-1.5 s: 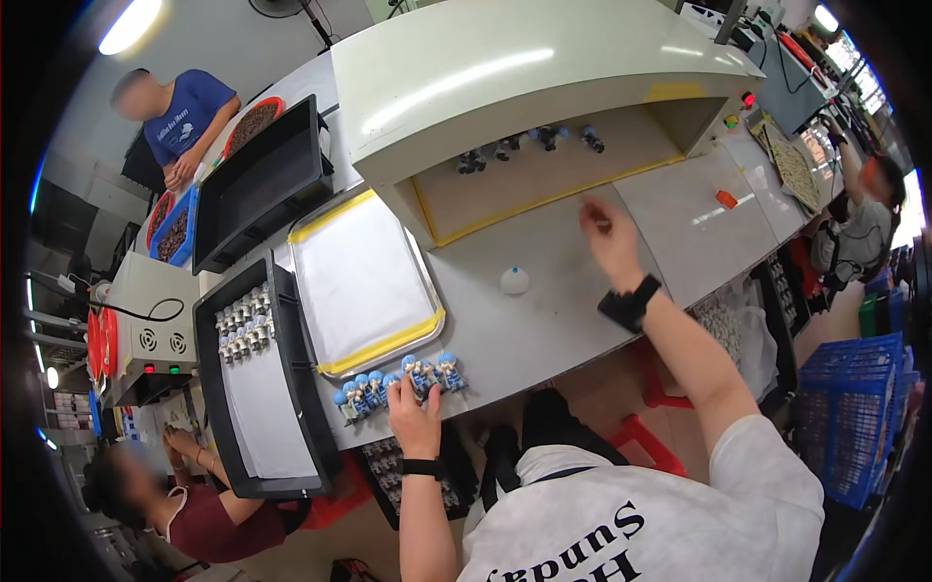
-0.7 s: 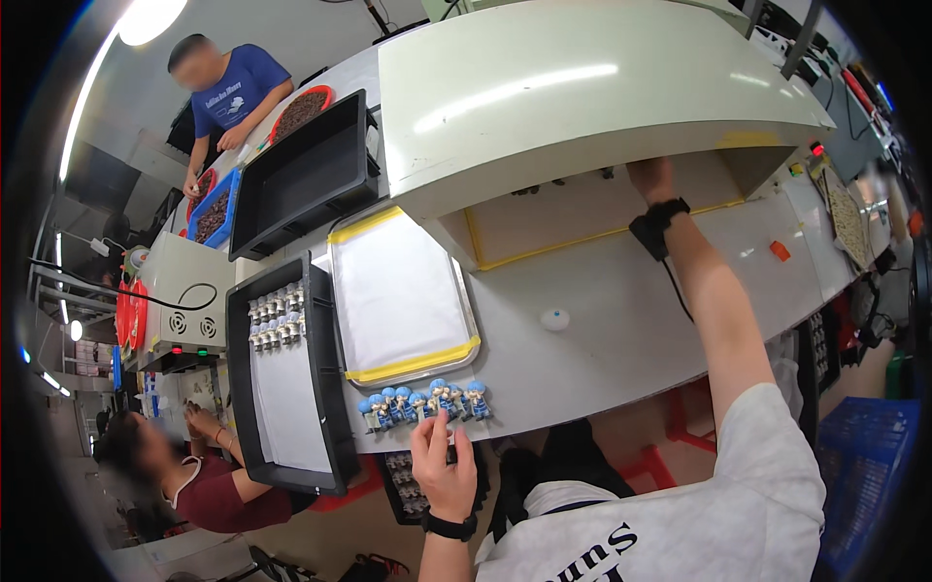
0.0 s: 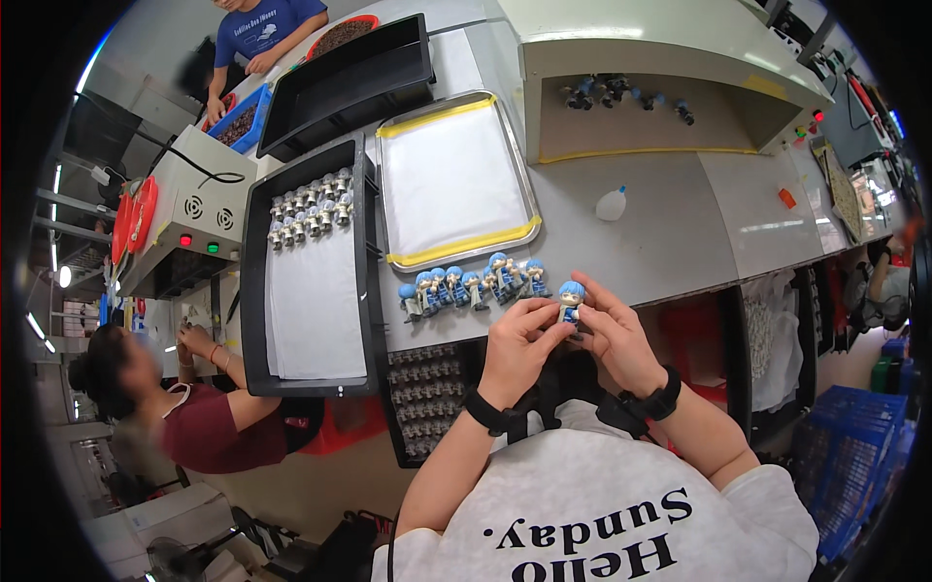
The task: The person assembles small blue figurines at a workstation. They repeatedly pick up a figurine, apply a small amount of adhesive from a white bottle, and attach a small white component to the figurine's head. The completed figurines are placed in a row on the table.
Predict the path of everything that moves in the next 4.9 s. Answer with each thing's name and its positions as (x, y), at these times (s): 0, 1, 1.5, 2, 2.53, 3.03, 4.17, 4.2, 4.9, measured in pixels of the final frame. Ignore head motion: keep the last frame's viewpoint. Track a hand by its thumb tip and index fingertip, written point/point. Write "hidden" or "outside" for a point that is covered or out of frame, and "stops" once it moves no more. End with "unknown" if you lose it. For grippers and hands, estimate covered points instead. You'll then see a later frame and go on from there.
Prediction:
white glue bottle with blue tip: (612, 205) (612, 205) (610, 201) (604, 294) (597, 302) (595, 302) (628, 197) stops
blue-haired figurine: (571, 303) (556, 324) (551, 319) (550, 316) (549, 315) (549, 314) (544, 306) (544, 305) (547, 288)
left hand: (565, 325)/(562, 304) (541, 332)/(541, 325) (538, 326)/(537, 321) (538, 326)/(534, 330) (537, 324)/(538, 321) (539, 324)/(539, 322) (531, 318)/(531, 315) (531, 317)/(532, 313) (541, 305)/(539, 298)
right hand: (578, 312)/(573, 275) (583, 291)/(599, 269) (603, 209)/(615, 194) (611, 309)/(595, 284) (613, 312)/(598, 292) (614, 310)/(598, 292) (625, 204)/(629, 183) (626, 203)/(629, 182) (559, 316)/(554, 302)

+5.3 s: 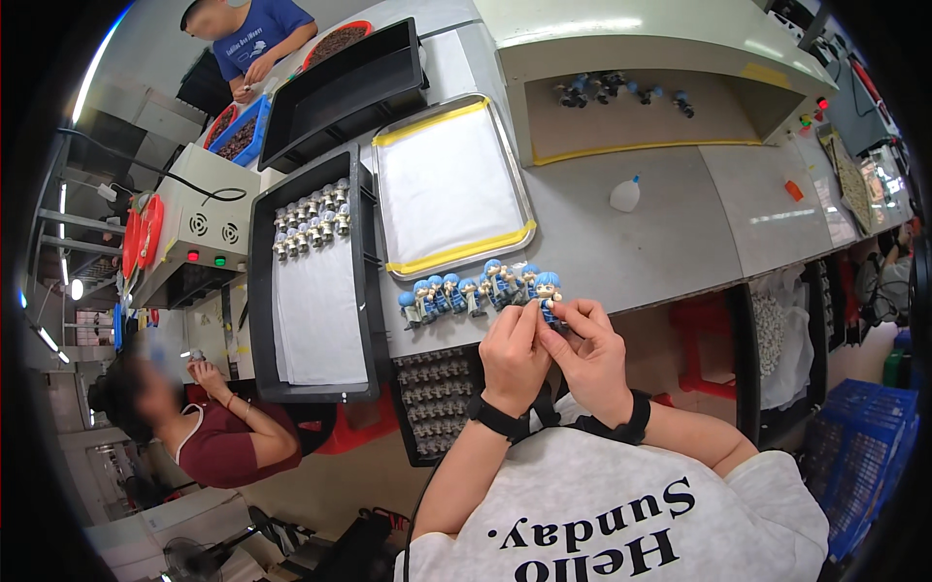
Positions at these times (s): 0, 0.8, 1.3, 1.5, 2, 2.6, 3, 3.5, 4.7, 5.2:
blue-haired figurine: (548, 297) (556, 301) (560, 302) (561, 302) (548, 300) (552, 279) (542, 274) (554, 265) stops
blue-haired figurine: hidden hidden hidden hidden hidden hidden hidden hidden (693, 224) (558, 306)
left hand: (542, 318)/(538, 301) (556, 330)/(554, 308) (561, 334)/(556, 306) (562, 336)/(556, 306) (549, 325)/(547, 304) (557, 295)/(553, 284) (548, 296)/(541, 285) (546, 304)/(537, 288) (615, 283)/(617, 270) (562, 327)/(559, 303)
right hand: (546, 333)/(549, 305) (570, 323)/(564, 309) (573, 324)/(568, 309) (573, 324)/(568, 309) (560, 311)/(555, 302) (563, 288)/(564, 278) (550, 286)/(552, 275) (668, 153)/(666, 143) (697, 222)/(697, 196) (570, 318)/(564, 281)

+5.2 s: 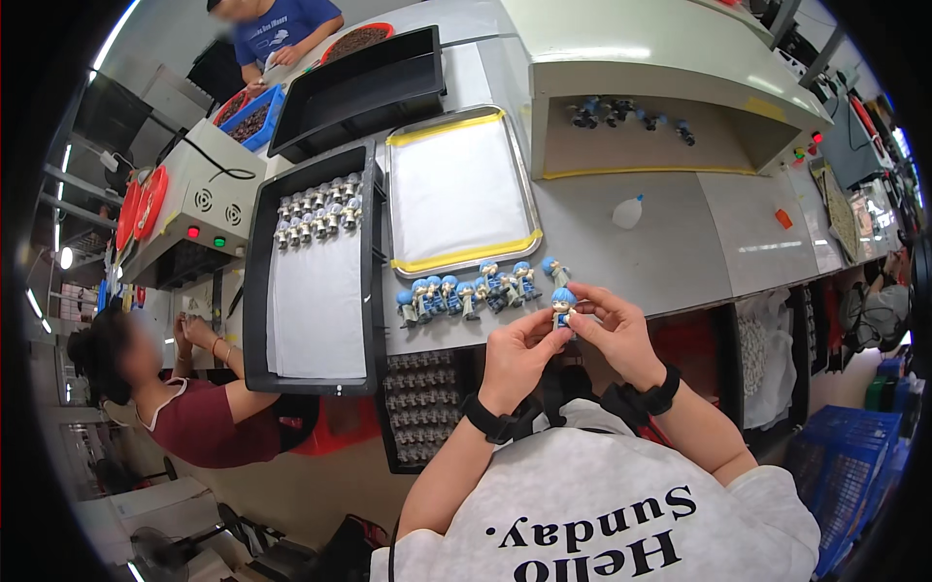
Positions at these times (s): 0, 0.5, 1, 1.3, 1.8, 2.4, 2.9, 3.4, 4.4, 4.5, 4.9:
white glue bottle with blue tip: (628, 212) (628, 212) (628, 212) (625, 214) (609, 293) (604, 298) (602, 297) (601, 302) (651, 225) stops
blue-haired figurine: (562, 310) (555, 331) (561, 327) (561, 325) (560, 323) (558, 319) (558, 318) (560, 319) (566, 306) stops
left hand: (565, 329)/(562, 307) (544, 340)/(551, 326) (548, 334)/(551, 322) (551, 332)/(550, 328) (549, 330)/(550, 326) (550, 329)/(549, 328) (550, 330)/(549, 330) (552, 332)/(549, 332) (553, 317)/(557, 305) (549, 316)/(553, 305) (559, 313)/(560, 299)
right hand: (573, 321)/(569, 286) (564, 328)/(559, 305) (622, 232)/(650, 203) (621, 226)/(628, 208) (612, 312)/(597, 289) (618, 312)/(601, 292) (620, 309)/(603, 294) (626, 309)/(603, 296) (653, 231)/(662, 213) (654, 239)/(666, 224) (582, 326)/(568, 312)

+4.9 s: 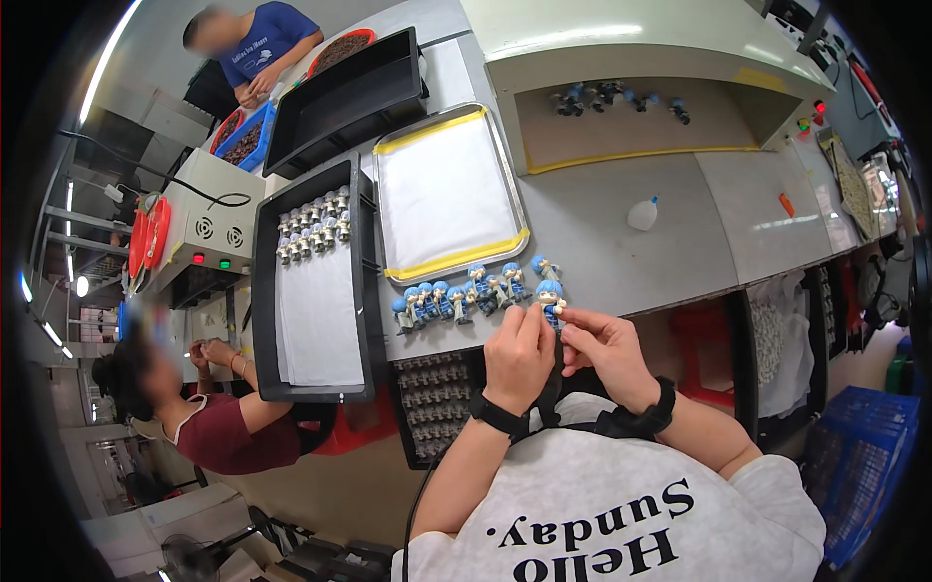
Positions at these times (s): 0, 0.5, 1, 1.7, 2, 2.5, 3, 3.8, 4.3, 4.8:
blue-haired figurine: (550, 304) (557, 304) (567, 315) (570, 314) (570, 314) (572, 320) (571, 324) (534, 326) (454, 296) (456, 292)
left hand: (544, 316)/(543, 302) (555, 323)/(552, 308) (566, 337)/(564, 316) (571, 343)/(568, 318) (573, 344)/(570, 318) (579, 344)/(572, 320) (575, 349)/(571, 322) (557, 345)/(531, 317) (475, 307)/(447, 293) (473, 317)/(443, 293)
right hand: (566, 329)/(554, 314) (569, 327)/(561, 316) (573, 329)/(573, 319) (578, 329)/(578, 317) (579, 329)/(578, 317) (589, 327)/(579, 317) (591, 329)/(578, 320) (560, 332)/(538, 326) (579, 316)/(565, 296) (710, 185)/(704, 173)

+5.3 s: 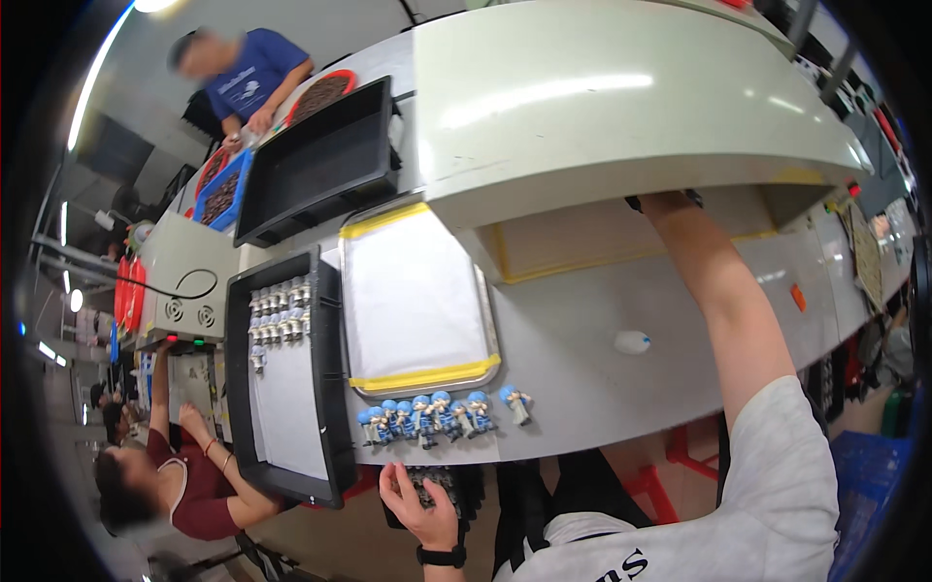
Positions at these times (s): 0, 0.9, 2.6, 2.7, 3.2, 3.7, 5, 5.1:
white glue bottle with blue tip: (631, 342) (631, 342) (638, 323) (640, 323) (574, 464) (560, 480) (545, 494) (545, 495)
blue-haired figurine: hidden (617, 435) (521, 483) (521, 483) (515, 478) stops
left hand: (423, 484)/(397, 463) (572, 477)/(575, 448) (506, 489)/(509, 483) (507, 489)/(509, 484) (502, 484)/(497, 486) stops
right hand: (600, 152)/(600, 129) (609, 459)/(632, 393) (631, 338)/(657, 299) (631, 333)/(647, 302) (576, 471)/(563, 445) (572, 482)/(556, 463) (580, 485)/(568, 480) (578, 485)/(563, 479)

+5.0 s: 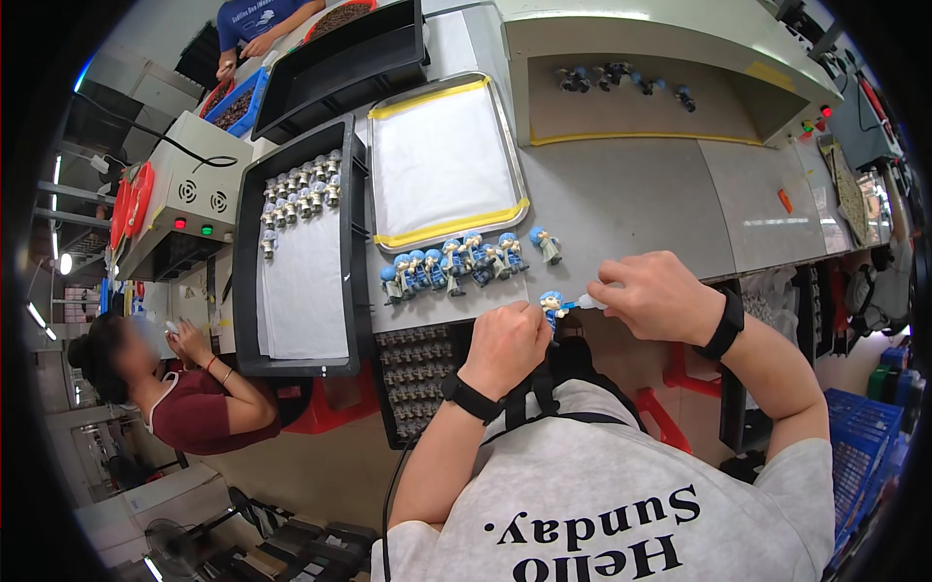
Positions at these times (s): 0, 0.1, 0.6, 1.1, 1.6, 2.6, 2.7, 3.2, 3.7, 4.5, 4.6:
white glue bottle with blue tip: (594, 298) (594, 299) (625, 248) (655, 204) stops
blue-haired figurine: (552, 310) (551, 309) (550, 303) (546, 294) (552, 285) (559, 285) (559, 285) (559, 283) (547, 292) stops
left hand: (543, 320)/(533, 326) (543, 321)/(533, 327) (537, 313)/(535, 315) (531, 307)/(534, 303) (540, 300)/(543, 290) (558, 312)/(557, 283) (558, 312)/(557, 283) (558, 313)/(557, 282) (547, 316)/(549, 298) (547, 322)/(548, 294) (547, 322)/(547, 301)
right hand: (620, 306)/(610, 295) (617, 308)/(605, 295) (627, 267)/(618, 235) (651, 209)/(655, 190) (568, 309)/(561, 299) (575, 300)/(565, 292) (574, 301)/(565, 293) (574, 301)/(565, 291) (558, 299)/(550, 296) stops

